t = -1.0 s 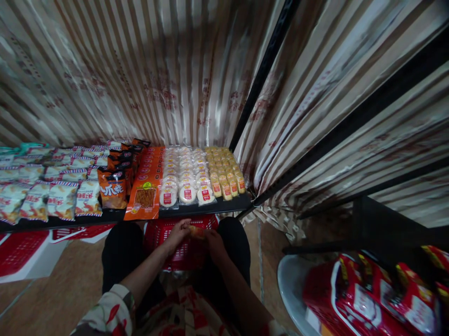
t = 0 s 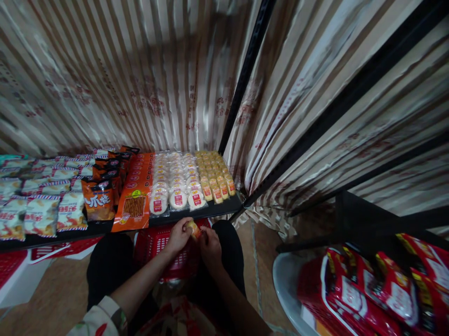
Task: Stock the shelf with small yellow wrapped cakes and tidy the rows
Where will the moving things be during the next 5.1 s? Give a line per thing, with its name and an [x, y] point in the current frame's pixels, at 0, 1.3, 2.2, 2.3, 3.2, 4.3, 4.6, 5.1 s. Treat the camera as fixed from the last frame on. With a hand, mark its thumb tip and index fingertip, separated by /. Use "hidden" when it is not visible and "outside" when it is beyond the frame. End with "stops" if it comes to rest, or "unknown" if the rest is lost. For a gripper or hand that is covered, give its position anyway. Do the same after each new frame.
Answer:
small yellow wrapped cake: [194, 230] [210, 210] [209, 199] stops
left hand: [190, 228]/[193, 220] [201, 213]/[203, 207] [205, 209]/[208, 201] [205, 209]/[209, 201] [205, 209]/[210, 200] stops
right hand: [204, 235]/[200, 230] [211, 216]/[215, 208] [211, 204]/[214, 197] [211, 205]/[214, 197] [222, 204]/[221, 197] [216, 203]/[216, 199] [216, 203]/[215, 200] [223, 194]/[232, 184]

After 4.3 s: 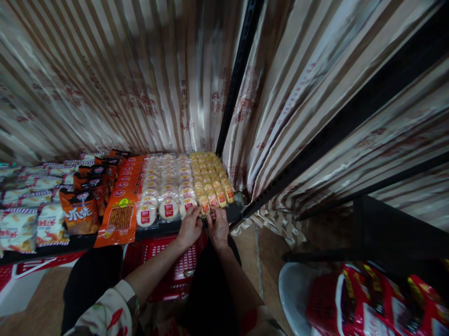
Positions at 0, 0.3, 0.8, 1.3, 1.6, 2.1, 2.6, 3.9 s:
left hand: [197, 221]/[204, 208] [198, 222]/[204, 207] [199, 223]/[205, 208] [199, 224]/[205, 208] [199, 226]/[206, 209] [200, 227]/[207, 211] [201, 227]/[208, 213] [188, 273]/[189, 267]
right hand: [210, 213]/[210, 208] [210, 213]/[210, 209] [218, 202]/[229, 191] [214, 202]/[224, 191] [213, 203]/[224, 191] [213, 202]/[224, 192] [213, 202]/[224, 192] [200, 239]/[198, 232]

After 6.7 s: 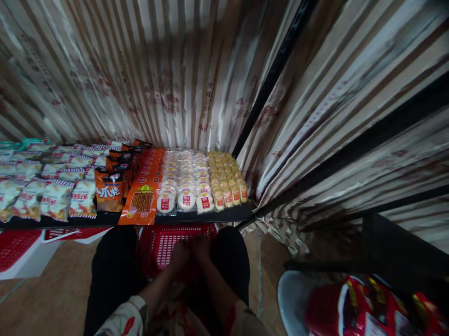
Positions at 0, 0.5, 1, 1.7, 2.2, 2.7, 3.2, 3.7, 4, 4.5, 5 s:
small yellow wrapped cake: hidden [194, 243] [203, 239] [212, 236] [219, 228] [226, 223] [231, 222] [237, 217] [241, 212] [245, 203] [248, 198]
left hand: [189, 245]/[190, 249] [194, 246]/[191, 245] [200, 243]/[199, 243] [219, 238]/[214, 238] [219, 231]/[218, 233] [221, 229]/[223, 227] [226, 226]/[228, 225] [231, 221]/[234, 219] [234, 218]/[240, 213] [241, 212]/[242, 205] [243, 210]/[242, 203]
right hand: [196, 241]/[191, 243] [197, 235]/[197, 236] unknown

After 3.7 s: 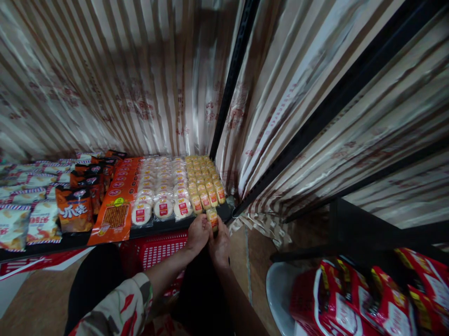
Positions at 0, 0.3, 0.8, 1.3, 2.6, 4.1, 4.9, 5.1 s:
small yellow wrapped cake: [213, 218] [217, 212] [221, 203] [223, 198] stops
left hand: [207, 224]/[210, 220] [210, 220]/[215, 214] [217, 213]/[218, 205] [218, 211]/[218, 204] [219, 213]/[223, 202] [216, 206]/[224, 200] [214, 211]/[223, 205] [215, 211]/[223, 206]
right hand: [211, 227]/[217, 216] [215, 220]/[221, 210] [220, 212]/[226, 202] [223, 207]/[229, 197] [221, 208]/[228, 197] [221, 208]/[226, 197] [217, 212]/[225, 201] [216, 215]/[223, 204]

